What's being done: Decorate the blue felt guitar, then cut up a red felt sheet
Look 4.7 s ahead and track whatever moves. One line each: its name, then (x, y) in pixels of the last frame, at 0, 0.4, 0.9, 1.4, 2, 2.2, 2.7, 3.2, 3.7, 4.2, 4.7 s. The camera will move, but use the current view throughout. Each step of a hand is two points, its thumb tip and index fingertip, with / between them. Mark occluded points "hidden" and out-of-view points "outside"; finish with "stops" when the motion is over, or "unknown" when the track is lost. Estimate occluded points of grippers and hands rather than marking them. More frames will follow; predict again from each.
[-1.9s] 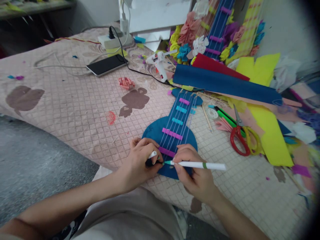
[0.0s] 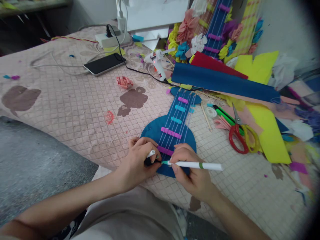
white marker with teal tip: (193, 165) (210, 163) (211, 169) (208, 169) (208, 170) (207, 170) (208, 170) (207, 169) (209, 169) (233, 179) (227, 177)
white marker cap: (151, 153) (151, 153) (163, 162) (167, 162) (168, 163) (168, 162) (168, 162) (168, 162) (168, 162) (175, 165) (179, 166)
left hand: (157, 160)/(154, 161) (157, 160)/(153, 161) (165, 164)/(166, 167) (166, 162)/(167, 168) (168, 162)/(168, 168) (168, 161)/(168, 168) (168, 161)/(167, 167) (168, 161)/(168, 167) (168, 161)/(168, 168) (175, 167)/(175, 171) (178, 165)/(179, 173)
right hand: (174, 166)/(172, 165) (185, 163)/(183, 162) (188, 169)/(186, 168) (186, 170)/(184, 169) (185, 169)/(184, 170) (185, 170)/(184, 171) (185, 170)/(184, 170) (185, 169)/(184, 169) (188, 170)/(187, 171) (202, 175)/(202, 176) (199, 175)/(199, 175)

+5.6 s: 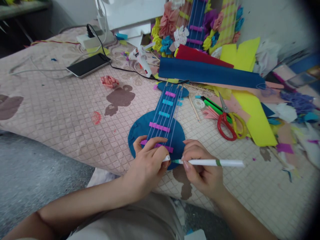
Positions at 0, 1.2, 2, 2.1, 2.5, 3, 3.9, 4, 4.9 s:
white marker with teal tip: (209, 163) (207, 163) (206, 162) (205, 162) (206, 163) (206, 162) (221, 148) (218, 147) (199, 109)
white marker cap: (166, 158) (166, 158) (166, 158) (166, 158) (166, 159) (166, 159) (126, 133) (127, 131) (159, 109)
left hand: (166, 157)/(165, 164) (165, 157)/(165, 164) (165, 157)/(165, 165) (165, 158)/(165, 165) (165, 157)/(166, 164) (165, 157)/(165, 165) (130, 136)/(139, 138) (131, 133)/(138, 138) (163, 113)/(160, 110)
right hand: (184, 165)/(183, 164) (182, 164)/(183, 165) (183, 164)/(182, 164) (183, 164)/(182, 164) (183, 165)/(183, 165) (183, 165)/(182, 165) (199, 147)/(197, 147) (197, 146)/(195, 147) (193, 107)/(189, 108)

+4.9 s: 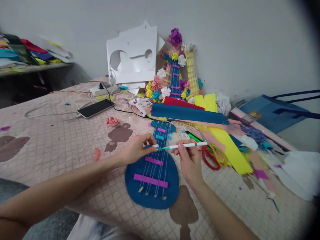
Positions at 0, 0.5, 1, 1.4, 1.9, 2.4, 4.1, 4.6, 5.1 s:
white marker with teal tip: (184, 146) (181, 147) (175, 149) (176, 141) (183, 128) stops
white marker cap: (154, 146) (157, 149) (156, 148) (161, 138) hidden hidden hidden hidden hidden
left hand: (158, 149)/(155, 147) (159, 153)/(157, 151) (158, 150)/(156, 150) (155, 144)/(155, 132) (146, 136)/(148, 133) (147, 136)/(140, 148) (146, 138)/(138, 146) (146, 138)/(145, 139) (150, 149)/(149, 142)
right hand: (180, 145)/(177, 146) (174, 147)/(171, 147) (168, 148)/(166, 148) (191, 141)/(188, 141) (195, 138)/(192, 134) (198, 142)/(197, 144) unknown

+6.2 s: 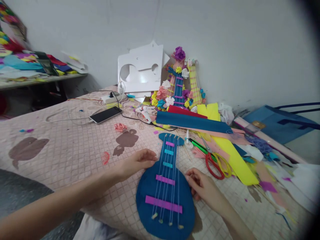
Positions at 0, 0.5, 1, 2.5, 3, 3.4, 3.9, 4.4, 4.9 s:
blue felt guitar: (166, 181) (171, 185) (198, 162) (149, 179) stops
red and yellow handled scissors: (216, 162) (216, 162) hidden (215, 162) (235, 154) (209, 160) (206, 161) stops
long blue felt sheet: (193, 122) (193, 122) (193, 122) (193, 122) (193, 122) (193, 122) (193, 122) (193, 122) (199, 118)
left hand: (156, 164)/(156, 158) (155, 153)/(154, 149) (149, 151)/(150, 150) (148, 154)/(146, 154) (148, 153)/(145, 153) (147, 153)/(145, 153) (148, 147)/(144, 149) (145, 147)/(144, 150) (144, 149)/(144, 151)
right hand: (185, 176)/(186, 179) (189, 176)/(188, 178) (214, 158)/(204, 158) (214, 163)/(215, 159) (232, 158)/(241, 154) (212, 162)/(214, 160) (190, 132)/(189, 132) (168, 118)/(166, 112) (178, 107)/(177, 106)

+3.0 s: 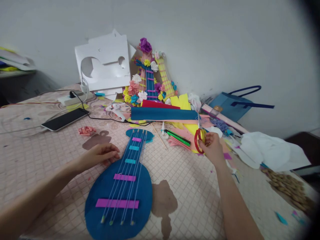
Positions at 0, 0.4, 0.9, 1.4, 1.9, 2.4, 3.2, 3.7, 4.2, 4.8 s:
red and yellow handled scissors: (200, 137) (182, 147) (181, 150) stops
long blue felt sheet: (165, 115) (165, 115) (165, 115) (167, 114) (172, 110) (176, 110) (173, 112) stops
white hot glue gun: (116, 110) (116, 110) (116, 110) (116, 110) (116, 110) (116, 110) (116, 110) (120, 101) (116, 104) (111, 111)
left hand: (119, 153)/(119, 153) (119, 153)/(118, 154) (119, 147)/(118, 149) (116, 148)/(117, 151) (116, 150)/(117, 152) (116, 150)/(117, 152) (114, 152)/(117, 153) stops
right hand: (198, 140)/(205, 136) (184, 147)/(186, 146) (162, 124)/(161, 125) (143, 114)/(140, 108) (151, 101)/(150, 101) (154, 102)/(154, 98) (126, 115)/(128, 115) (118, 106)/(122, 107) (115, 110)/(118, 111) (127, 106)/(128, 108)

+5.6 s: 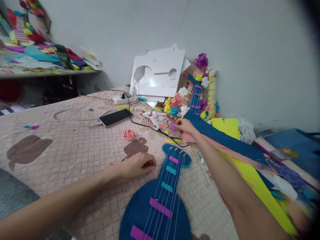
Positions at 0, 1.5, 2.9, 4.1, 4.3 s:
blue felt guitar: (161, 209) (161, 209) (161, 209) (170, 224) outside
small purple felt scrap: (174, 127) (173, 123) (203, 164) (197, 198) (216, 212)
left hand: (152, 169)/(154, 170) (156, 166)/(155, 167) (137, 140)/(136, 137) (179, 184)/(172, 166) (194, 198)/(187, 177)
right hand: (173, 125)/(175, 125) (171, 127)/(172, 125) (202, 167)/(201, 164) (202, 199)/(199, 197) (221, 215)/(218, 210)

